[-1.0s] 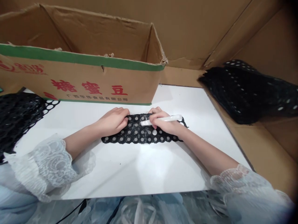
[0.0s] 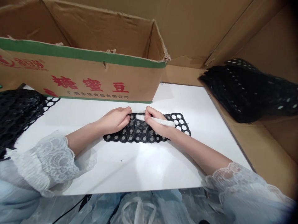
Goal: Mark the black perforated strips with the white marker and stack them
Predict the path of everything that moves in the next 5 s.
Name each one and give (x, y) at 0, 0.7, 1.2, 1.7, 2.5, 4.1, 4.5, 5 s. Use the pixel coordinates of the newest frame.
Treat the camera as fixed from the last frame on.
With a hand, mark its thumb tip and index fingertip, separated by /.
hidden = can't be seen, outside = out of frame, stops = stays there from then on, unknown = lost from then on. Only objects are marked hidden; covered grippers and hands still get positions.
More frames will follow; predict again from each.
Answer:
black perforated strip: (145, 129) (145, 131) (148, 129) (146, 129) (148, 126) (146, 123) (150, 122) (150, 122)
white marker: (156, 121) (149, 126) (157, 119) (157, 122) (155, 121) (151, 117) (151, 114) (151, 112)
left hand: (129, 116)/(129, 118) (128, 121)/(128, 122) (134, 116)/(133, 117) (129, 122)/(126, 117) (131, 120)/(126, 121) (131, 134)/(129, 123) (128, 137)/(129, 124) (127, 126)/(125, 125)
right hand: (148, 117)/(151, 119) (139, 119)/(139, 117) (147, 114)/(146, 112) (146, 118)/(148, 129) (143, 117)/(145, 124) (146, 113)/(147, 116) (145, 113)/(149, 113) (145, 112)/(148, 113)

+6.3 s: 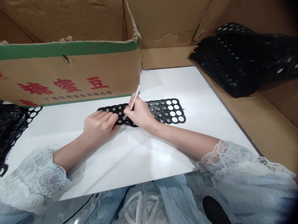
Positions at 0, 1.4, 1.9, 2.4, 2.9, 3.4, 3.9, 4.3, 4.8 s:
white marker: (132, 103) (135, 108) (129, 109) (128, 109) (129, 104) (130, 103) (126, 104) (126, 100) (128, 98)
left hand: (119, 121)/(113, 123) (117, 123)/(113, 125) (110, 128)/(109, 128) (112, 129)/(110, 131) (111, 126)/(114, 120) (110, 123)/(113, 120) (111, 120)/(109, 120) (109, 121)/(113, 113) (110, 121)/(111, 113)
right hand: (130, 107)/(131, 105) (131, 114)/(133, 112) (124, 110)/(128, 108) (123, 114)/(127, 112) (124, 106)/(128, 105) (123, 106)/(127, 106) (123, 108)/(125, 106) (121, 102)/(125, 101) (122, 100)/(126, 100)

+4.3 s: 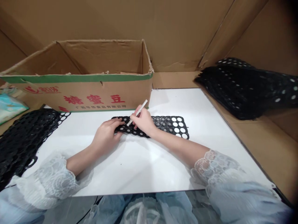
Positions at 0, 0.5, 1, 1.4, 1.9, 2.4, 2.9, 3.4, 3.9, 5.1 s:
white marker: (137, 113) (139, 112) (139, 113) (135, 114) (139, 117) (142, 119) (141, 120) (141, 120) (135, 129) (138, 120)
left hand: (120, 130)/(124, 124) (121, 130)/(123, 123) (117, 130)/(122, 126) (120, 129)/(121, 125) (124, 126)/(123, 119) (122, 124)/(124, 123) (121, 122)/(123, 125) (120, 122)/(123, 125) (121, 125)/(121, 129) (120, 122)/(122, 126)
right hand: (133, 115)/(136, 115) (134, 114)/(137, 113) (134, 115)/(137, 114) (132, 116)/(133, 114) (131, 117)/(138, 120) (133, 117)/(136, 123) (134, 118)/(138, 126) (133, 118)/(137, 126) (125, 124)/(127, 125) (130, 117)/(134, 126)

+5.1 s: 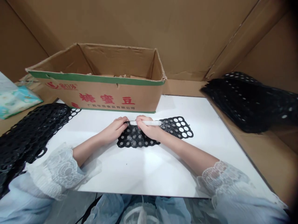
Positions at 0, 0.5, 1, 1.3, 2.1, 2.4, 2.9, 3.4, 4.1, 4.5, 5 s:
white marker: (146, 123) (142, 127) (146, 123) (147, 126) (153, 129) (145, 129) (136, 131) (136, 129) (142, 129) stops
left hand: (127, 123)/(129, 126) (126, 124)/(127, 127) (130, 126)/(129, 125) (130, 127)/(125, 129) (126, 123)/(125, 119) (125, 128)/(122, 115) (124, 129)/(120, 117) (126, 129)/(125, 123) (125, 134)/(122, 115) (125, 132)/(122, 117) (124, 133)/(122, 119)
right hand: (138, 119)/(141, 127) (135, 122)/(137, 128) (139, 122)/(143, 132) (139, 123)/(143, 132) (142, 120)/(142, 131) (136, 127)/(137, 137) (129, 127)/(132, 135) (130, 126)/(133, 135) (134, 130)/(136, 133) (134, 130)/(136, 135) (135, 128)/(137, 137)

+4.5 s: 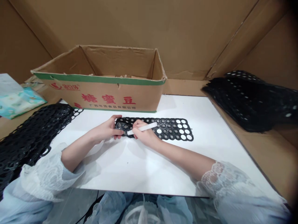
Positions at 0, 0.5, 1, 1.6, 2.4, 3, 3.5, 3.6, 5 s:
white marker: (142, 128) (144, 128) (138, 132) (138, 122) (133, 128) (138, 124) (138, 124) (138, 124) (139, 121)
left hand: (126, 132)/(123, 117) (125, 132)/(123, 118) (125, 131)/(122, 118) (120, 127)/(121, 119) (120, 126)/(120, 122) (123, 127)/(117, 132) (123, 127)/(117, 131) (123, 127)/(117, 131) (124, 124)/(117, 128)
right hand: (135, 129)/(137, 134) (136, 128)/(138, 136) (130, 129)/(134, 138) (131, 123)/(133, 133) (126, 126)/(129, 133) (131, 124)/(133, 131) (131, 124)/(133, 132) (131, 124)/(134, 132) (132, 120)/(134, 128)

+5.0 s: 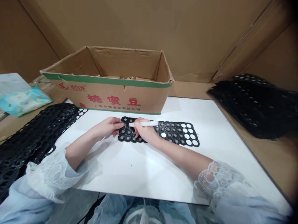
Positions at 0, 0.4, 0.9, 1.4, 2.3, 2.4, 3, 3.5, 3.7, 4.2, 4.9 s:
black perforated strip: (158, 132) (158, 131) (156, 133) (157, 133) (157, 133) (157, 133) (144, 129) (135, 127) (135, 127) (135, 127) (134, 129)
white marker: (144, 124) (141, 124) (145, 121) (144, 122) (139, 126) (139, 126) (193, 128) (199, 122) stops
left hand: (128, 125)/(121, 129) (128, 125)/(123, 130) (126, 129)/(119, 131) (127, 124)/(123, 126) (125, 125)/(122, 128) (126, 125)/(122, 128) (116, 117)/(116, 114) (142, 126)/(142, 121) (162, 139)/(159, 125) (158, 141)/(158, 124) (157, 136)/(155, 129)
right hand: (136, 122)/(138, 130) (133, 122)/(135, 130) (136, 118)/(137, 128) (135, 120)/(137, 130) (131, 121)/(132, 128) (131, 121)/(132, 129) (188, 121)/(185, 120) (174, 124)/(173, 119) (162, 129)/(163, 122) (162, 131)/(162, 126) (159, 133)/(159, 129)

